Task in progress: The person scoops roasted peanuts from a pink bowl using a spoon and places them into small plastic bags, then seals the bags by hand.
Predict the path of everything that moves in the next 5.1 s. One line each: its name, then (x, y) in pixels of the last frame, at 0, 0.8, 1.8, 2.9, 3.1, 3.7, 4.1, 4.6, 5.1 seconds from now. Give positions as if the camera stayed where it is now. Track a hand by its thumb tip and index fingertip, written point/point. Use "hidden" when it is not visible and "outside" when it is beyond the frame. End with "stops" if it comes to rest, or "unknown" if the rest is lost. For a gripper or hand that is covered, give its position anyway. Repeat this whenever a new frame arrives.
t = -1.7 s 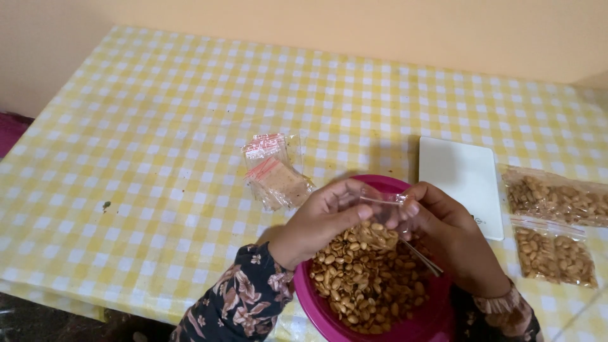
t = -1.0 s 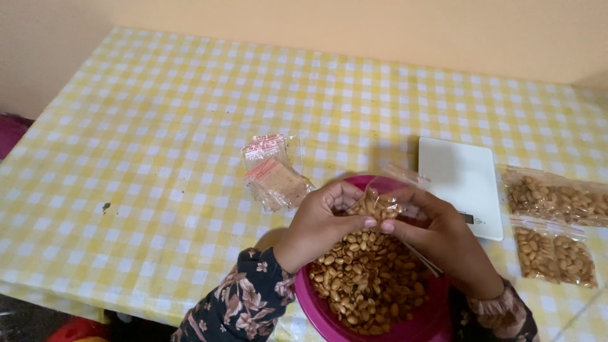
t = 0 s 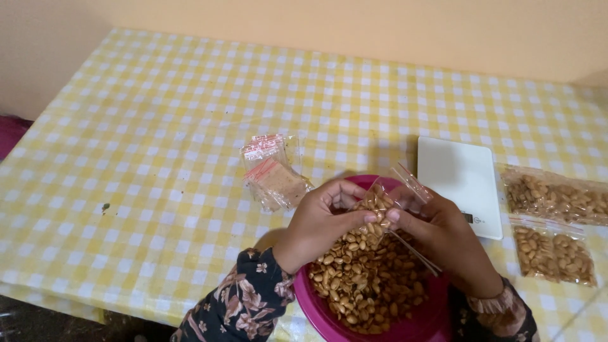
small zip bag filled with peanuts: (385, 204) (377, 203) (378, 211) (384, 207) (383, 208) (377, 208) (373, 216) (378, 218) (383, 211)
left hand: (374, 216)/(369, 202) (373, 216)/(368, 195) (370, 209)/(374, 202) (368, 211)/(371, 210) (376, 217)/(369, 211) (374, 217)/(371, 215) (377, 222)/(377, 214) (370, 206)/(377, 211) (366, 201)/(366, 209)
right hand: (385, 209)/(382, 174) (383, 216)/(382, 213) (385, 213)/(381, 209) (390, 208)/(387, 197) (392, 207)/(392, 198) (379, 225)/(382, 202) (383, 215)/(378, 215) (391, 207)/(385, 206) (395, 208)/(400, 183)

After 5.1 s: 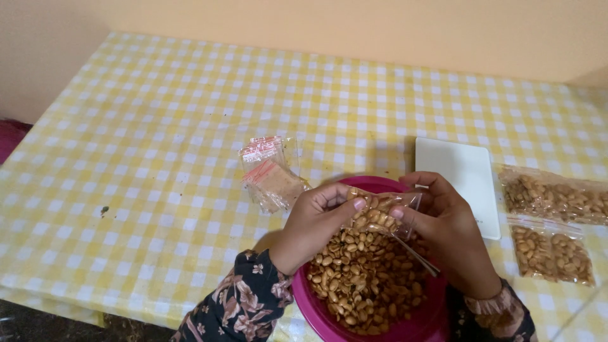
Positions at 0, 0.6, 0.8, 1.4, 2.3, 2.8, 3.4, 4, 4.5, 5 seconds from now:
small zip bag filled with peanuts: (381, 211) (377, 202) (377, 199) (377, 204) (380, 206) (386, 200) (387, 203) (383, 202) (376, 188) (379, 195)
left hand: (363, 201)/(364, 210) (371, 218)/(366, 190) (358, 200)/(361, 198) (351, 192)/(358, 196) (352, 196)/(361, 190) (370, 220)/(369, 194) (363, 208)/(365, 199) (361, 205)/(363, 197) (351, 196)/(351, 181) (356, 202)/(357, 190)
right hand: (392, 208)/(397, 183) (387, 213)/(393, 176) (390, 210)/(400, 181) (400, 197)/(404, 185) (423, 186)/(415, 198) (385, 213)/(391, 191) (392, 208)/(394, 189) (405, 198)/(407, 178) (409, 191)/(410, 178) (413, 192)/(410, 177)

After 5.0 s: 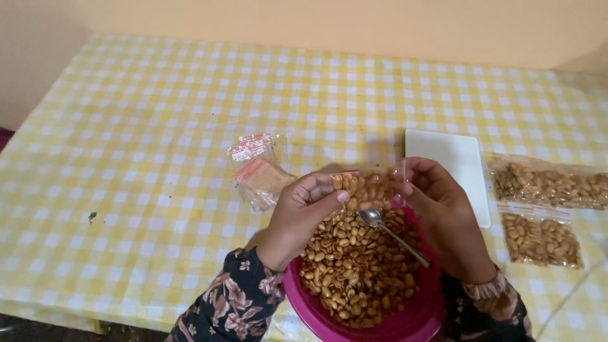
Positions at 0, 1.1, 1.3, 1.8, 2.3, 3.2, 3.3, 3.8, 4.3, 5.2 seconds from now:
small zip bag filled with peanuts: (368, 188) (381, 200) (377, 200) outside (595, 240) (597, 238) (598, 238) (589, 236) (586, 235) (594, 236)
left hand: (345, 196)/(346, 184) (360, 214)/(362, 200) (356, 210)/(356, 197) (355, 209)/(360, 187) (353, 207)/(359, 191) (351, 203)/(359, 191) stops
right hand: (401, 184)/(398, 169) (385, 202)/(391, 192) (382, 200)/(387, 188) outside outside (561, 241)/(560, 214) (558, 243)/(562, 214) (596, 242)/(585, 235) (582, 240)/(580, 235) (556, 245)/(554, 218)

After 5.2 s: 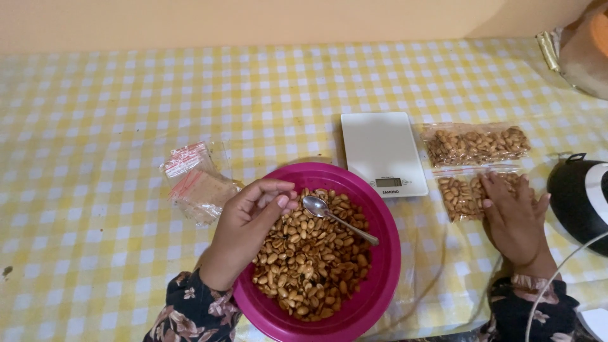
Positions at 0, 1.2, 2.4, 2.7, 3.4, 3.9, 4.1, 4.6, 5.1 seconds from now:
small zip bag filled with peanuts: (512, 186) (482, 207) stops
stack of empty zip bags: (199, 182) (199, 182) (199, 182) (199, 182) (193, 180) (190, 181) (190, 179) (175, 155) (198, 171)
left hand: (285, 199)/(293, 186) (282, 198)/(289, 186) (172, 193)/(180, 178) (172, 191)/(180, 180) (175, 188)/(181, 191) (194, 189)/(154, 175) (193, 191)/(170, 178) (178, 169)/(152, 150) (194, 179)/(191, 185)
right hand: (486, 200)/(482, 175) (451, 181)/(452, 154) (345, 193)/(334, 191) (337, 188)/(325, 181) stops

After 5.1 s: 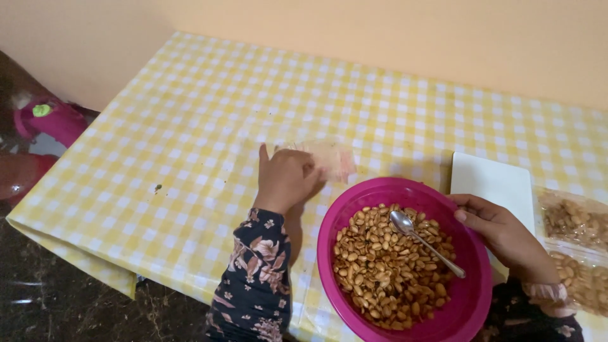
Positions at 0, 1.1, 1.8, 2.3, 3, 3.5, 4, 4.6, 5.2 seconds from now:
single empty clear zip bag: hidden hidden (336, 159) (406, 228) (419, 209) (413, 216) (410, 218) (412, 220) (415, 221)
left hand: (323, 166)/(313, 170) (308, 159)/(314, 145) (342, 162)/(327, 123) (424, 222)/(434, 164) (428, 221)/(422, 203) (418, 218)/(418, 211) (407, 218)/(409, 215) (408, 216)/(397, 226) (410, 216)/(397, 226)
right hand: (454, 212)/(438, 204) (454, 210)/(440, 202) (451, 203)/(438, 198) (423, 220)/(413, 209) (418, 221)/(423, 216) (412, 224)/(416, 221) (406, 224)/(415, 217) (414, 220)/(418, 212) (420, 214)/(418, 213)

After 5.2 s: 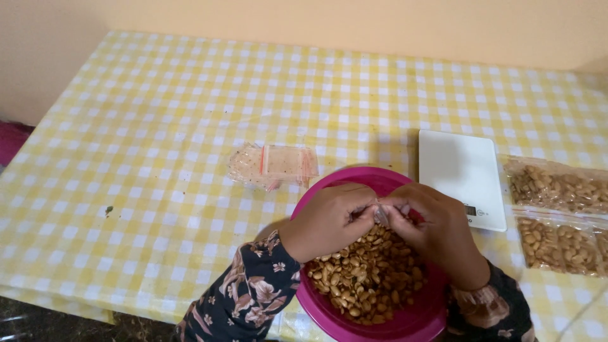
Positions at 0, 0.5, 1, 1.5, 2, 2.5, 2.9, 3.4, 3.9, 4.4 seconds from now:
single empty clear zip bag: (381, 214) (380, 214) (379, 201) (381, 208) (379, 208) (378, 208) (378, 201) (370, 181) (376, 171) (380, 167)
left hand: (375, 209)/(363, 221) (372, 212)/(363, 223) (375, 204)/(369, 206) (389, 229)/(386, 172) (384, 225)/(385, 180) (384, 210)/(380, 179) (384, 208)/(381, 176) (334, 163)/(338, 154) (340, 167)/(338, 145) (341, 175)/(340, 148)
right hand: (385, 205)/(383, 204) (387, 206)/(383, 207) (395, 196)/(392, 193) (395, 200)/(401, 194) (389, 202)/(396, 197) (381, 211)/(385, 202) (388, 209)/(390, 204) (405, 189)/(406, 192) (412, 186)/(414, 191) (415, 185)/(420, 188)

